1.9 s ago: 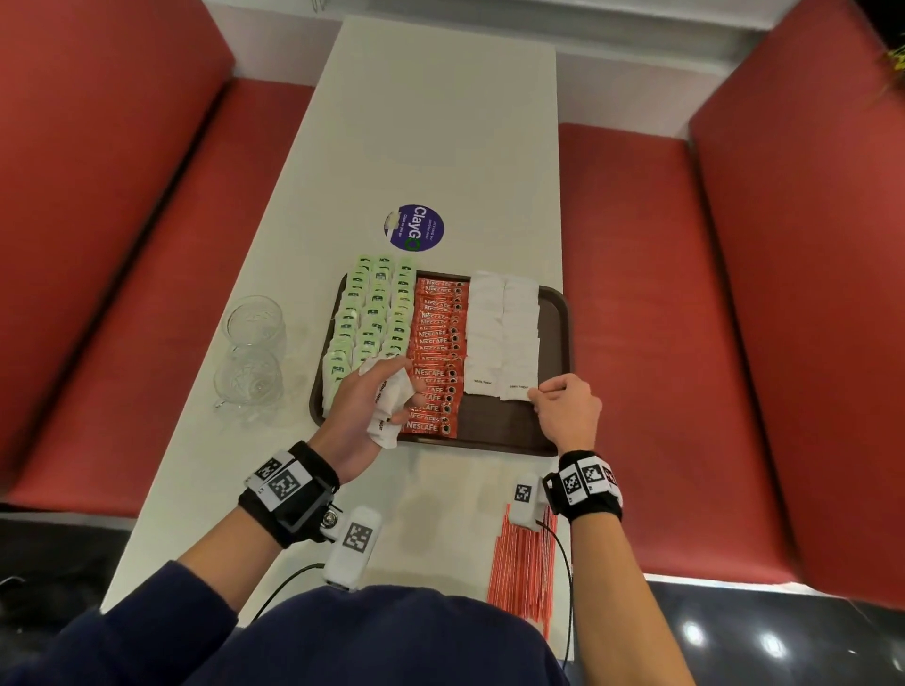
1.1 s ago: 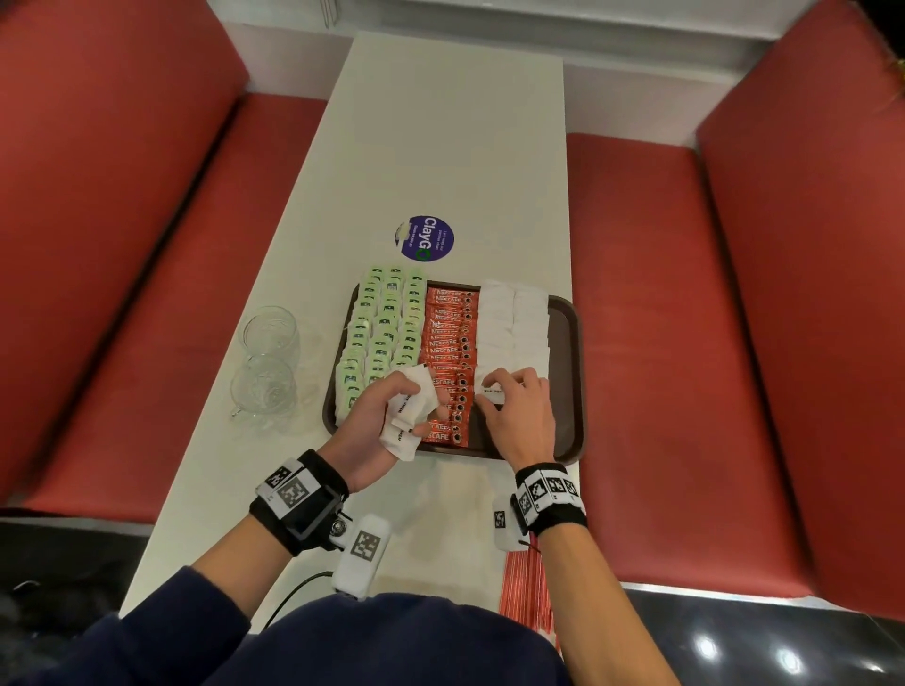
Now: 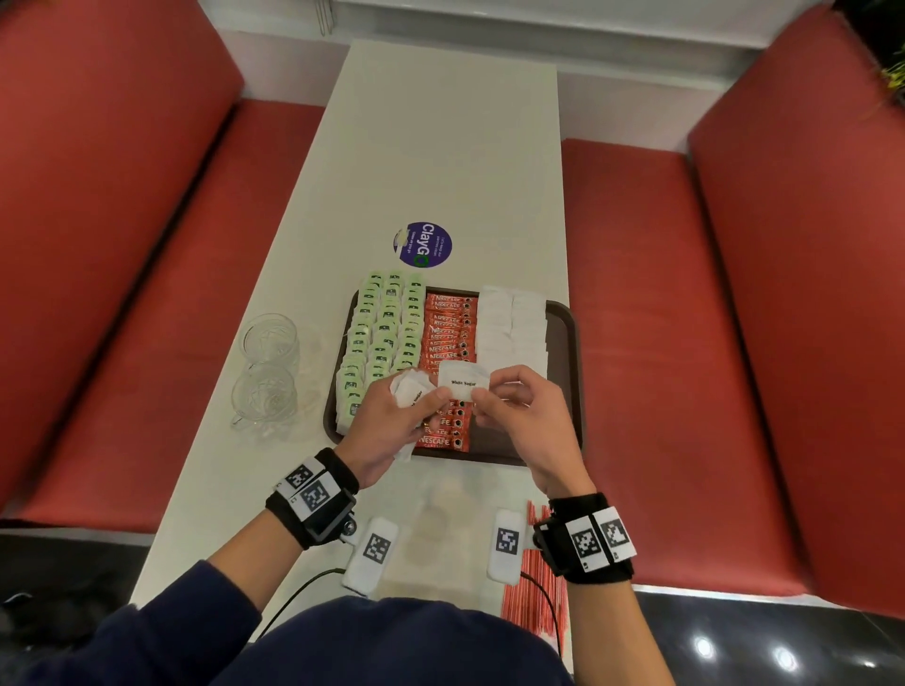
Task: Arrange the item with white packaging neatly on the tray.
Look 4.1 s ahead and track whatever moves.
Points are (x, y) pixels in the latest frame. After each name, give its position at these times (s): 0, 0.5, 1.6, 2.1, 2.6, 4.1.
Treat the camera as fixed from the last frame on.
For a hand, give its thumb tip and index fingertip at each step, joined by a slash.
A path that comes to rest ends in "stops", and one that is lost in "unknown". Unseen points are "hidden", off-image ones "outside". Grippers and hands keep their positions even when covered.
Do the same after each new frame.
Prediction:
bunch of white sugar packets: (410, 392) (395, 404) (410, 408) (398, 397) (387, 409) (385, 399)
white sugar packet: (462, 380) (512, 401) hidden hidden (492, 407) hidden
white sugar packet: hidden hidden (436, 409) (445, 406) (542, 401) hidden
left hand: (447, 389)/(440, 387) (421, 389)/(423, 390) (435, 393)/(444, 395) (435, 393)/(431, 395) (416, 390)/(420, 398) (422, 407)/(418, 387)
right hand: (477, 391)/(488, 389) (526, 403)/(534, 403) (443, 386)/(446, 391) (453, 409)/(458, 401) (555, 405)/(559, 405) (449, 400)/(459, 395)

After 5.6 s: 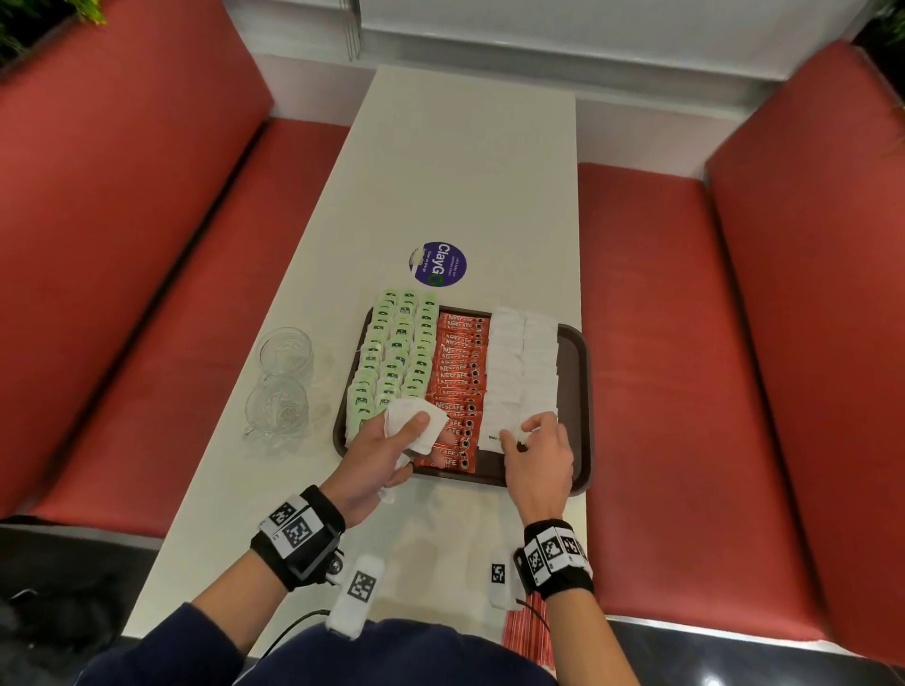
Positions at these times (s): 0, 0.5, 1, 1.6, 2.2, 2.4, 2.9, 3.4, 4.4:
white sugar packet: hidden (452, 417) (470, 438) (540, 440) (536, 443) (535, 445) hidden hidden hidden
white sugar packet: hidden hidden hidden (417, 424) (435, 425) (439, 424) (457, 428) (508, 431) (495, 452)
left hand: (424, 413)/(436, 412) (449, 433)/(442, 407) (442, 410)/(450, 412) (411, 420)/(431, 419) (435, 423)/(442, 414) (440, 421)/(446, 414) (457, 435)/(451, 423) (443, 420)/(444, 431) (419, 429)/(426, 428)
right hand: (506, 432)/(524, 431) (474, 407)/(472, 410) (481, 435)/(483, 434) (547, 437)/(558, 441) (546, 445)/(562, 439) (543, 443)/(555, 439) (471, 421)/(474, 423) (522, 434)/(528, 434) (512, 448)/(524, 444)

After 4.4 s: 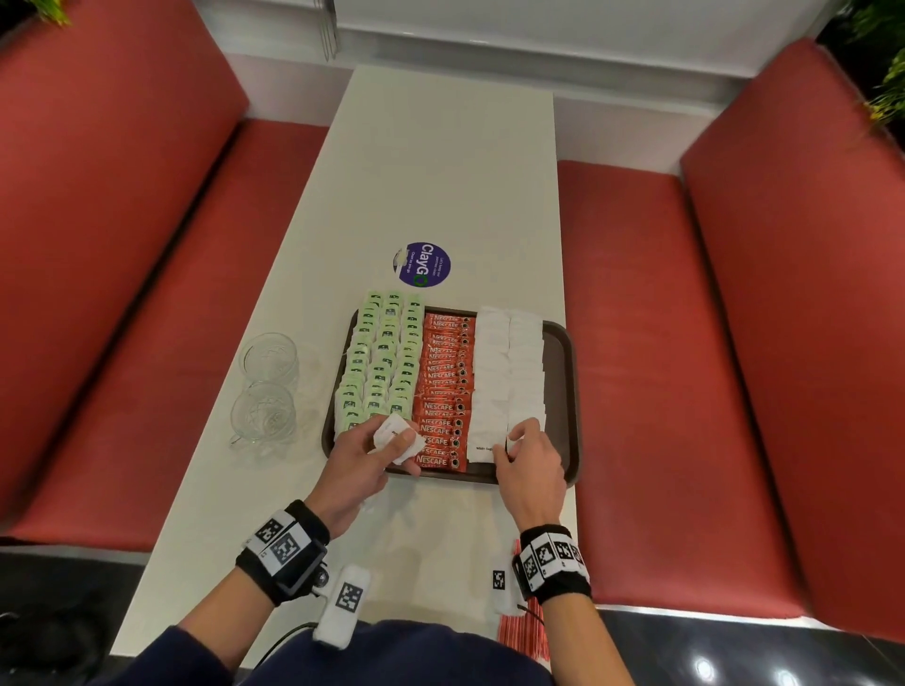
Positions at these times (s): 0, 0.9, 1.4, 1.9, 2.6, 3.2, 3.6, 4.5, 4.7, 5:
white sugar packet: hidden (450, 429) (530, 423) (525, 452) hidden hidden hidden hidden hidden (528, 452)
white sugar packet: hidden hidden (401, 475) (394, 465) (446, 425) (459, 413) (482, 430) (486, 457) stops
left hand: (409, 431)/(415, 430) (441, 420)/(439, 427) (417, 405)/(427, 421) (378, 460)/(396, 419) (449, 432)/(445, 398) (450, 420)/(441, 395) (465, 439)/(471, 414) (481, 489)/(489, 469) (485, 492)/(490, 471) (486, 508)/(490, 506)
right hand: (501, 445)/(513, 441) (464, 411)/(465, 433) (541, 425)/(540, 429) (535, 450)/(540, 455) (445, 432)/(451, 423) (471, 434)/(473, 415) (497, 432)/(506, 426) (503, 467)/(497, 454) (502, 459)/(497, 450) (573, 480)/(566, 486)

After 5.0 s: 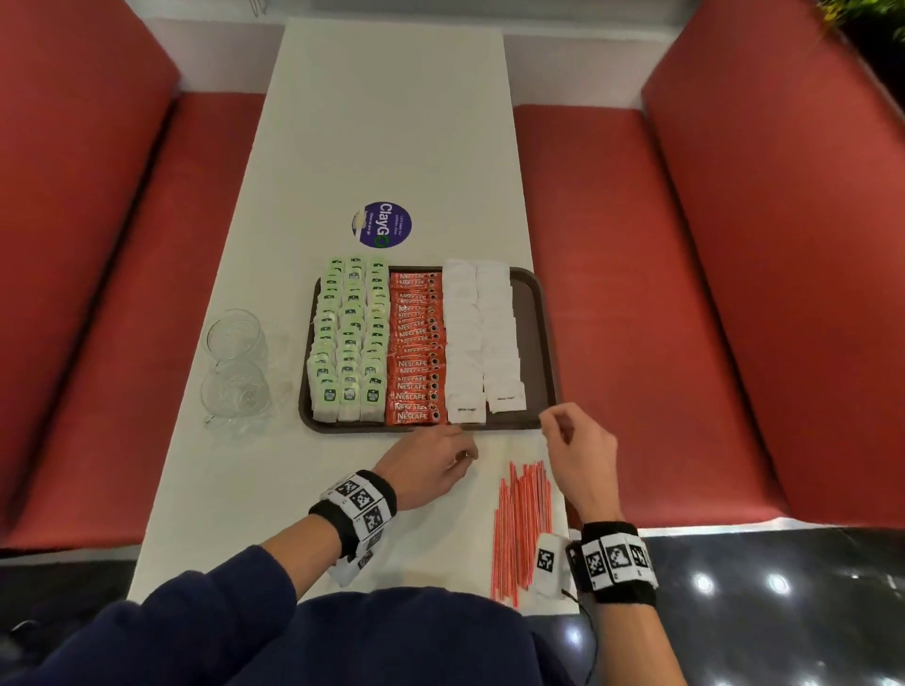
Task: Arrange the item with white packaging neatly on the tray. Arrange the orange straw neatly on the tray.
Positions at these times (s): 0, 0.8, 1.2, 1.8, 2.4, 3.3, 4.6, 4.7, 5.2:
small bundle of orange straws: (536, 521) (466, 532) (436, 538) (323, 506) (293, 517) hidden hidden hidden (261, 498)
large bundle of orange straws: (508, 535) (463, 491) (442, 499) (469, 497) stops
left hand: (467, 455)/(472, 452) (379, 498)/(387, 498) (370, 488)/(378, 488) (390, 421)/(402, 404) (362, 417)/(381, 423) (364, 436)/(363, 412) (383, 464)/(372, 439) (380, 451)/(383, 444) (395, 460)/(376, 468)
right hand: (549, 417)/(543, 424) (468, 493)/(493, 490) (461, 477)/(482, 488) (385, 445)/(400, 421) (354, 471)/(360, 451) (341, 466)/(314, 427) (329, 456)/(338, 451) (330, 437)/(345, 438) (352, 400)/(343, 419)

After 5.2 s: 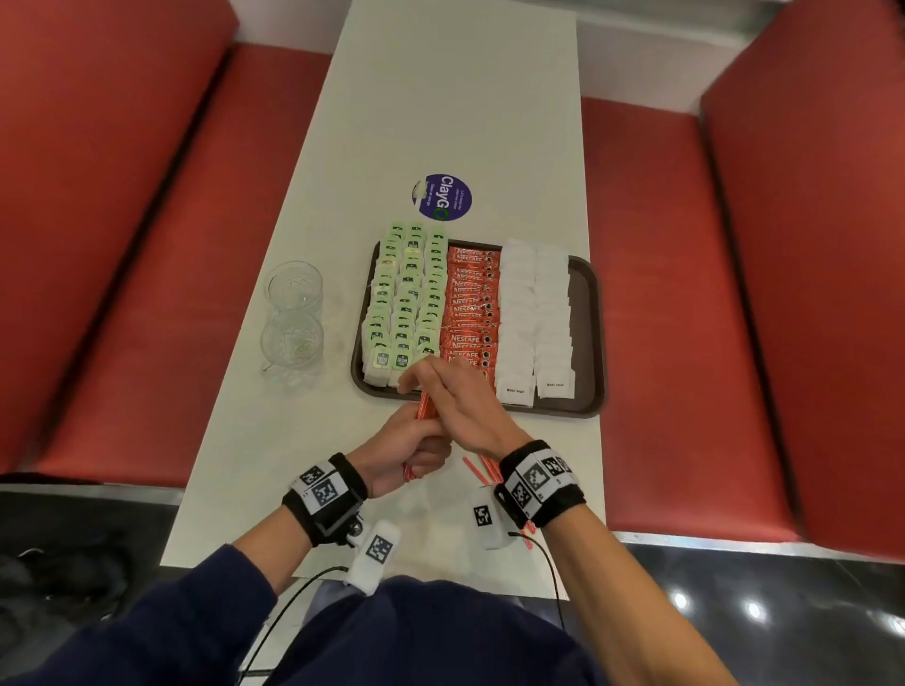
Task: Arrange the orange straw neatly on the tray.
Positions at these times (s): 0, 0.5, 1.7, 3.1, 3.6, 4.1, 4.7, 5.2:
small bundle of orange straws: (420, 424) (433, 400) (540, 355) (589, 300) stops
left hand: (453, 427)/(438, 431) (459, 368)/(452, 396) (564, 361)/(551, 377) (484, 388)/(488, 384) (477, 411)/(478, 400) stops
right hand: (423, 360)/(407, 380) (415, 463)/(436, 333) (535, 326)/(548, 342) (586, 291)/(602, 290) (580, 288)/(605, 290) (594, 287)/(602, 295) (576, 332)/(576, 304) (580, 343)/(577, 307)

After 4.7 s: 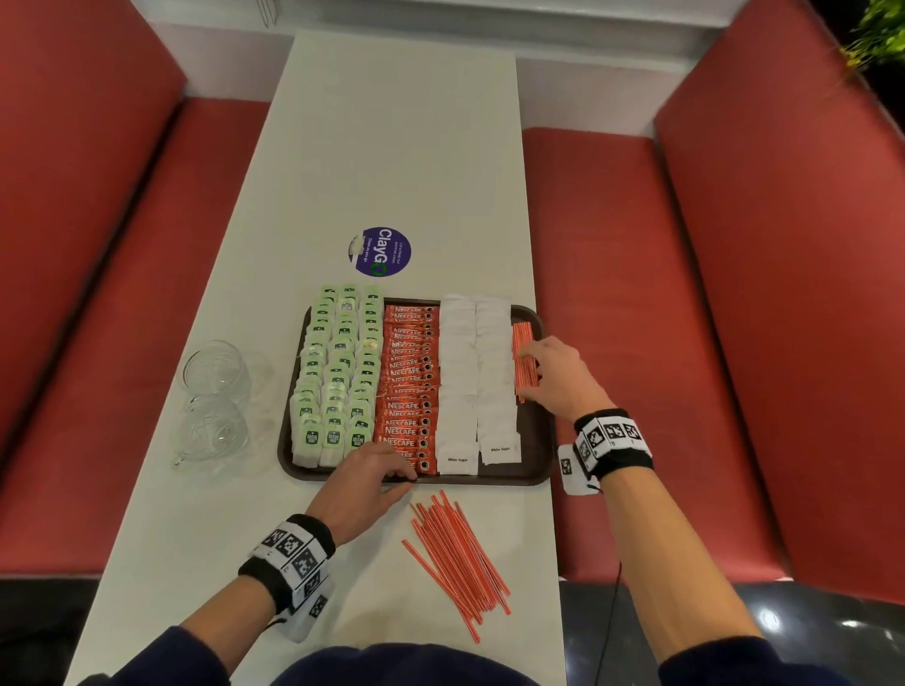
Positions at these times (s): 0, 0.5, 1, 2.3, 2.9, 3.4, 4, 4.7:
large bundle of orange straws: (458, 559) (458, 559) (458, 559) (457, 555) (426, 523) (377, 482) (312, 490) (315, 499)
left hand: (411, 487)/(416, 477) (408, 486)/(415, 477) (406, 487)/(415, 478) (393, 493)/(399, 488) (351, 540)/(358, 539) (375, 505)/(396, 505) (323, 468)/(329, 491) (340, 470)/(322, 508)
right hand: (520, 390)/(519, 359) (525, 401)/(520, 362) (529, 396)/(520, 358) (447, 532)/(477, 526) (444, 556)/(449, 549) (389, 512)/(398, 487) (340, 535)/(387, 492) (454, 511)/(462, 516)

